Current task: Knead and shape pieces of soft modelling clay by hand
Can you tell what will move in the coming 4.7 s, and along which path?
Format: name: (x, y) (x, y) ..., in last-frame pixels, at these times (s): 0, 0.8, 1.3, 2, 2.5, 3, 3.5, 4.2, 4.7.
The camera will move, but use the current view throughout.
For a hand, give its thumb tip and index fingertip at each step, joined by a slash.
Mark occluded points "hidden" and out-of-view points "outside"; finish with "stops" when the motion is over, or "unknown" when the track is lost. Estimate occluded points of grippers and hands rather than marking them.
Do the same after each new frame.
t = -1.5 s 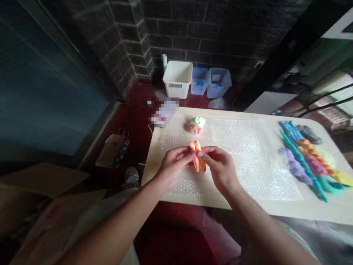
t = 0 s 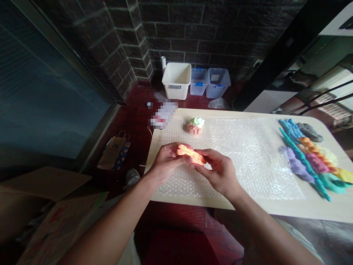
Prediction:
left hand: (194, 160)/(190, 149) (182, 152)/(182, 144) (181, 149)/(185, 136) (193, 160)/(193, 143) (192, 164)/(192, 146) (192, 166)/(193, 146) (193, 166)/(192, 145) (195, 168)/(192, 147) (196, 166)/(193, 152)

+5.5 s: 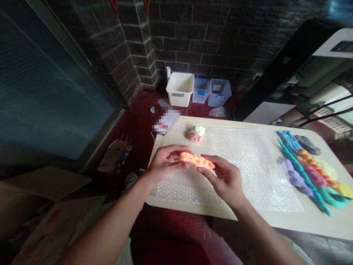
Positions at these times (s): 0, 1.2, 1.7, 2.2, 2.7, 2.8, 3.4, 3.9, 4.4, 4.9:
orange clay piece: (197, 160) (196, 163) (194, 163) (190, 159) (187, 157) (188, 157) (214, 168) (336, 192) outside (335, 169)
left hand: (189, 167)/(188, 150) (195, 170)/(194, 157) (196, 171)/(194, 155) (194, 166)/(190, 153) (191, 160)/(189, 152) (191, 159)/(189, 153) (197, 162)/(204, 167) (192, 165)/(194, 167) (201, 170)/(196, 171) (203, 172)/(196, 171)
right hand: (199, 169)/(200, 158) (196, 171)/(196, 159) (196, 172)/(197, 160) (198, 171)/(199, 159) (200, 170)/(199, 163) (200, 169)/(199, 164) (223, 180)/(219, 172) (344, 189)/(340, 194) outside outside

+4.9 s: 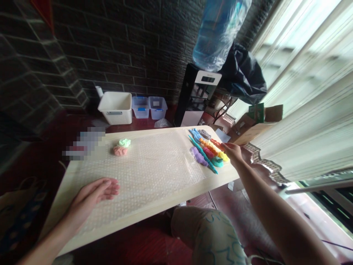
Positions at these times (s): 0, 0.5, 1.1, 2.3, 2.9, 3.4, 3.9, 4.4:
salmon pink clay lump: (120, 151) (120, 151) (120, 151) (112, 188) hidden hidden hidden (116, 179)
left hand: (117, 180)/(116, 183) (113, 181)/(115, 183) (80, 177)/(82, 199) (94, 177)/(105, 175) (108, 162)/(100, 186) (99, 160)/(95, 184) (102, 163)/(96, 186) (114, 181)/(117, 168)
right hand: (222, 142)/(223, 142) (218, 144)/(221, 142) (147, 149)/(150, 139) (87, 201)/(92, 186) (118, 174)/(116, 171) (113, 176)/(112, 176) (111, 177)/(109, 178) (114, 172)/(114, 168)

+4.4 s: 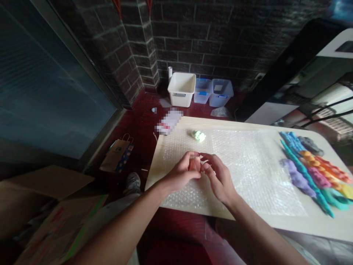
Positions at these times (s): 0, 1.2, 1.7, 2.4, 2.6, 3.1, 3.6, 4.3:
salmon pink clay lump: (194, 165) (197, 169) (197, 168) (195, 171) (195, 171) (189, 172) (190, 182) (191, 167)
left hand: (204, 172)/(201, 158) (194, 171)/(195, 175) (193, 171)/(196, 172) (191, 172)/(195, 173) (189, 173)/(198, 170) (193, 174)/(191, 180) (199, 188)/(189, 195) (195, 169)/(197, 175)
right hand: (205, 163)/(200, 157) (194, 175)/(194, 168) (194, 174)/(194, 166) (194, 175)/(193, 168) (194, 176)/(195, 170) (194, 182)/(196, 175) (206, 203)/(207, 188) (199, 177)/(197, 173)

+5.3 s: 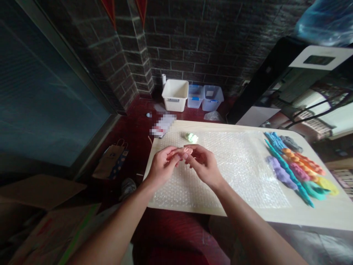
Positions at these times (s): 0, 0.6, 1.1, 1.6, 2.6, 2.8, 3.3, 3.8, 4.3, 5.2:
salmon pink clay lump: (185, 153) (189, 157) (190, 158) (192, 157) (188, 166) (187, 163) (191, 160) (195, 159) (213, 154) (207, 160)
left hand: (185, 153)/(185, 153) (192, 159)/(193, 154) (191, 156)/(193, 158) (191, 164)/(192, 152) (190, 166)/(185, 177) (187, 165)/(186, 169) (191, 166)/(194, 164) (195, 165)/(193, 165) (161, 142)/(191, 145) (193, 165)/(192, 158)
right hand: (182, 156)/(183, 150) (191, 157)/(190, 157) (192, 160)/(190, 151) (190, 160)/(190, 156) (192, 159)/(189, 156) (183, 170)/(184, 162) (188, 166)/(189, 164) (200, 148)/(190, 151) (225, 138)/(214, 153) (210, 143)/(212, 158)

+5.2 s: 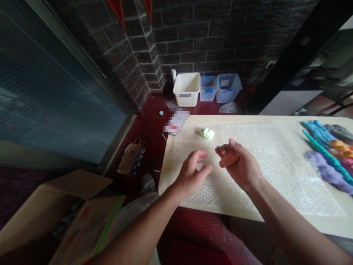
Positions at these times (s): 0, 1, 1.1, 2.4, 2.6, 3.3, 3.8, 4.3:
salmon pink clay lump: (228, 157) (206, 161) (205, 161) (206, 164) (205, 166) (210, 166) (205, 166) (209, 161)
left hand: (212, 162)/(210, 155) (203, 166)/(209, 165) (203, 166)/(208, 165) (204, 165)/(203, 167) (202, 167)/(203, 170) (210, 166)/(208, 175) (205, 166)/(202, 171) (209, 169)/(210, 167)
right hand: (231, 138)/(234, 155) (203, 161)/(203, 158) (202, 162)/(204, 161) (203, 165)/(204, 165) (202, 167)/(203, 167) (201, 167)/(208, 168) (202, 171)/(201, 165) (209, 164)/(205, 157)

